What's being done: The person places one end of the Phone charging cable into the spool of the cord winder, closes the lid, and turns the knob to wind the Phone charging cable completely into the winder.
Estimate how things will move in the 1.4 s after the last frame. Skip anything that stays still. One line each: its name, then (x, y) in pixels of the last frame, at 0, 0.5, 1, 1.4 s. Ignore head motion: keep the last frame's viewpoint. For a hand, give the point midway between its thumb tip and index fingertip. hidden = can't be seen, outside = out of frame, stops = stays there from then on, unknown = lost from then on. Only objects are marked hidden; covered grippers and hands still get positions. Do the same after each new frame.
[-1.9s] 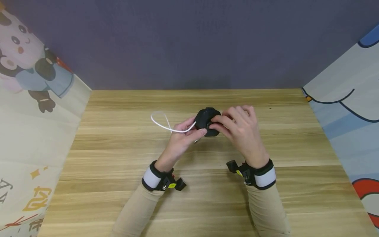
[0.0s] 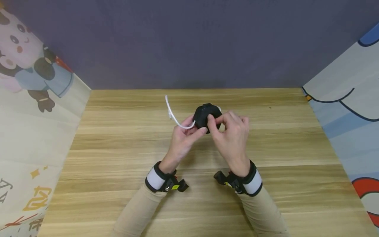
white phone charging cable: (176, 122) (213, 137) (218, 140) (218, 140)

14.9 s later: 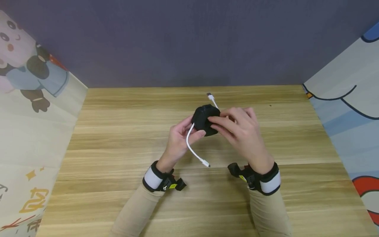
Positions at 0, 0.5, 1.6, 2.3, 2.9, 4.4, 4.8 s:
right hand: (212, 122) (214, 123) (213, 120) (214, 121) (216, 123) (214, 123) (215, 130)

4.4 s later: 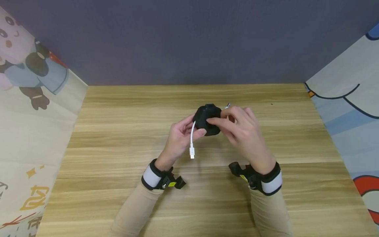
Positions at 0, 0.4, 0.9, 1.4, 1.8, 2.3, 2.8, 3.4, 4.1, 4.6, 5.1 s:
black cord winder: (207, 120) (209, 125) (205, 137) (205, 136) (205, 133) (206, 127) (205, 123) (205, 119) (204, 117) (202, 118) (203, 128)
white phone charging cable: (192, 141) (191, 141) (183, 139) (183, 139) (181, 135) (180, 132) (180, 128) (180, 126) (179, 124) (177, 122) (181, 122)
left hand: (205, 121) (206, 126) (203, 134) (204, 135) (204, 133) (204, 127) (202, 123) (201, 122) (198, 119) (195, 118) (198, 121)
right hand: (215, 122) (216, 129) (209, 138) (209, 139) (209, 135) (210, 127) (211, 122) (212, 119) (208, 119) (204, 119) (202, 128)

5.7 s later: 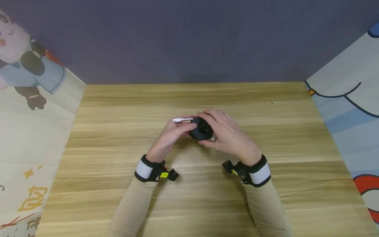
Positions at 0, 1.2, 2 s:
left hand: (198, 122) (191, 126) (188, 123)
right hand: (199, 129) (201, 137) (200, 136)

